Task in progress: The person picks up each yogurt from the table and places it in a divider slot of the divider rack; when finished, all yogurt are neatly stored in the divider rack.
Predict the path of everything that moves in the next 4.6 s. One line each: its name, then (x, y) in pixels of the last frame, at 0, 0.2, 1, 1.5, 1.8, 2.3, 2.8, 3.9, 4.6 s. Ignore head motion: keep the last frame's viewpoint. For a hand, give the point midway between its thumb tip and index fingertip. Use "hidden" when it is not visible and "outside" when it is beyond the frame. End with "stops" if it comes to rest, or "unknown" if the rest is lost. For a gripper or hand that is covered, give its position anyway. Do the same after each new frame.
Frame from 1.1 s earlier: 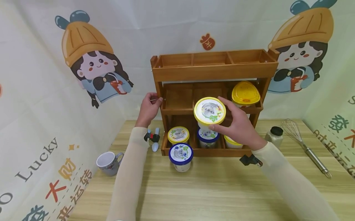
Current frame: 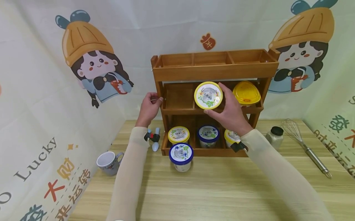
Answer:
right hand: (206, 98) (205, 97) (204, 97) (206, 97) (206, 97) (205, 105) (199, 120) (181, 141) (177, 150)

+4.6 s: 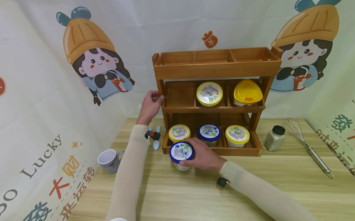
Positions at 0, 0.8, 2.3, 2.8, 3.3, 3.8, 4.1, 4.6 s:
yogurt cup with blue-rimmed lid: (183, 155) (184, 154) (184, 112) (180, 95) stops
right hand: (178, 149) (179, 149) (180, 109) (176, 95) stops

